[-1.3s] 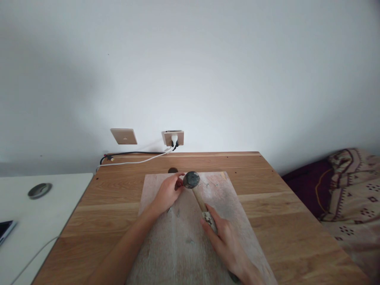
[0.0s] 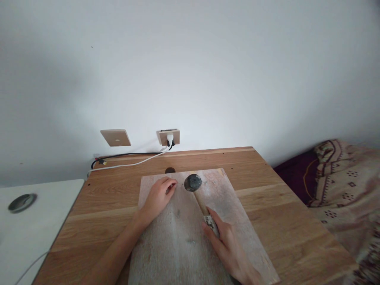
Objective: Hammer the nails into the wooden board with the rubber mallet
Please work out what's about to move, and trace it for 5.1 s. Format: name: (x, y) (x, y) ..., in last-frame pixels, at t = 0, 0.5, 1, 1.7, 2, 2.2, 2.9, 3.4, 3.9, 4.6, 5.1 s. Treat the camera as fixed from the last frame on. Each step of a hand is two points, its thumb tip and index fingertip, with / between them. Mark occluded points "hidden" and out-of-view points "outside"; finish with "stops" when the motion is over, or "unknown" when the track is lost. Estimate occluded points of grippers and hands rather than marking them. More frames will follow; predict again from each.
rubber mallet: (205, 211) (199, 211) (199, 206) (201, 208) (199, 208) (200, 210) (197, 212) (205, 214) (195, 212) (186, 211) (210, 208)
small metal nail: (178, 214) (178, 214) (178, 214) (178, 214) (178, 214) (178, 214) (178, 214) (178, 201) (168, 187) stops
left hand: (173, 186)/(177, 187) (171, 187)/(176, 188) (172, 189)/(177, 190) (174, 188)/(178, 188) (172, 189)/(175, 191) (172, 188)/(175, 189) (167, 195)/(175, 185) (172, 205)/(178, 206) (165, 189)/(169, 190) (160, 190)/(166, 178) (200, 255)/(198, 246)
right hand: (205, 224)/(202, 210) (197, 222)/(197, 209) (199, 219)/(199, 206) (202, 222)/(201, 211) (200, 219)/(197, 206) (200, 221)/(198, 206) (198, 225)/(196, 210) (205, 226)/(204, 212) (195, 225)/(195, 211) (187, 224)/(187, 207) (206, 220)/(206, 209)

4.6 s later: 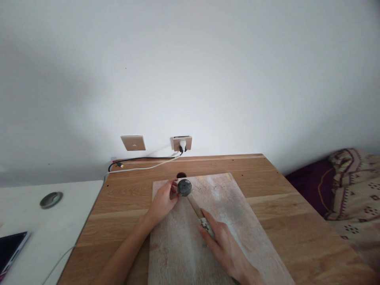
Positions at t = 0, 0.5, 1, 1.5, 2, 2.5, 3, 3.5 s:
rubber mallet: (199, 215) (223, 213) (218, 215) (209, 217) (193, 214) (192, 214) (190, 216) (216, 219)
small metal nail: hidden hidden (191, 210) (174, 192) stops
left hand: (173, 193)/(178, 181) (215, 260)/(212, 251) (185, 214)/(192, 213) (171, 194)/(174, 194) (171, 195)/(172, 196) (170, 196)/(172, 186) (168, 198)/(171, 184) (171, 194)/(171, 186)
right hand: (202, 228)/(200, 211) (220, 225)/(219, 214) (218, 227)/(216, 214) (210, 230)/(208, 217) (195, 226)/(191, 212) (193, 227)/(190, 212) (192, 228)/(188, 215) (219, 233)/(212, 223)

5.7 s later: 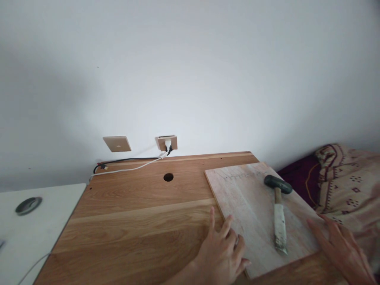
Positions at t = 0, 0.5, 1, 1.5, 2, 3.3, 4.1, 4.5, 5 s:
rubber mallet: (279, 209) (279, 209) (195, 221) (202, 224) (207, 227) (205, 230) stops
wooden board: (261, 210) (220, 213) (183, 222) (181, 220) (179, 221) stops
left hand: (251, 266)/(241, 240) (183, 254)/(185, 245) (146, 269)/(147, 244) (164, 260)/(167, 240) (159, 262)/(165, 244) (148, 185)/(152, 187) (154, 179)/(153, 189) (162, 190)/(160, 193) (163, 187)/(161, 195)
right hand: (322, 224)/(311, 220) (284, 244)/(282, 232) (204, 233)/(196, 221) (199, 239)/(196, 227) (203, 242)/(200, 229) (201, 172)/(197, 173) (194, 170)/(195, 179) (185, 179)/(189, 185) (189, 171)/(186, 180)

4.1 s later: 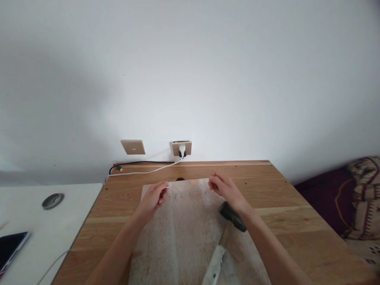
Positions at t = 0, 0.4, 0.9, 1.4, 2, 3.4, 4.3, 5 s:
bunch of metal nails: hidden hidden hidden hidden hidden (180, 223) hidden (190, 222)
left hand: (168, 184)/(167, 194) (175, 196)/(173, 198) (175, 192)/(173, 200) (174, 182)/(173, 191) (190, 187)/(188, 186) (183, 209)/(184, 217) (184, 222)/(189, 228) (184, 223)/(191, 228)
right hand: (210, 177)/(210, 186) (199, 186)/(204, 193) (204, 177)/(200, 187) (190, 192)/(194, 194) (208, 191)/(215, 205) (209, 219)/(203, 211) (217, 229)/(210, 221) (217, 230)/(211, 222)

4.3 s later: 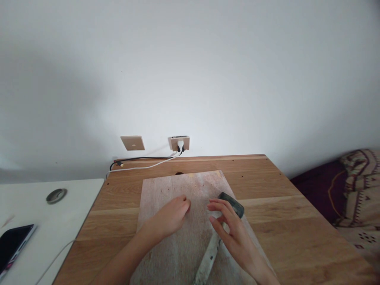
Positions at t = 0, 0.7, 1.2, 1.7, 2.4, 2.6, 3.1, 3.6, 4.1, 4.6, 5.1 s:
left hand: (183, 213)/(187, 218) (183, 213)/(189, 218) (182, 213)/(189, 217) (181, 214)/(190, 215) (183, 213)/(191, 216) (184, 213)/(190, 218) (180, 222)/(191, 210) (187, 223)/(188, 204) (192, 237)/(195, 207) (183, 223)/(187, 205) (138, 232)/(144, 210)
right hand: (213, 216)/(207, 210) (214, 217)/(207, 211) (212, 217)/(206, 210) (212, 217)/(206, 209) (211, 217)/(206, 209) (211, 217)/(206, 209) (228, 222)/(223, 219) (231, 225)/(227, 221) (227, 229)/(222, 224) (205, 219)/(200, 225) (196, 218)/(194, 221)

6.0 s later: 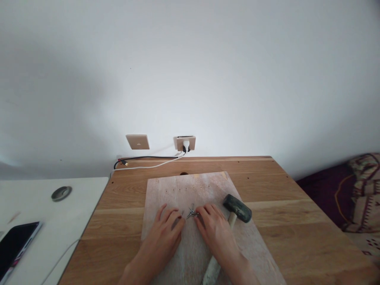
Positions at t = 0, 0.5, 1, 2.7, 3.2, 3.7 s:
wooden board: (198, 226) (198, 226) (197, 225) (149, 226) stops
bunch of metal nails: (192, 213) (193, 213) (142, 206) stops
left hand: (176, 228)/(186, 225) (180, 229)/(193, 220) (157, 270)/(164, 246) unknown
right hand: (199, 217)/(196, 217) (201, 214)/(198, 216) (259, 247)/(255, 233) (203, 250)/(199, 234) (201, 249)/(197, 231) (202, 247)/(197, 231)

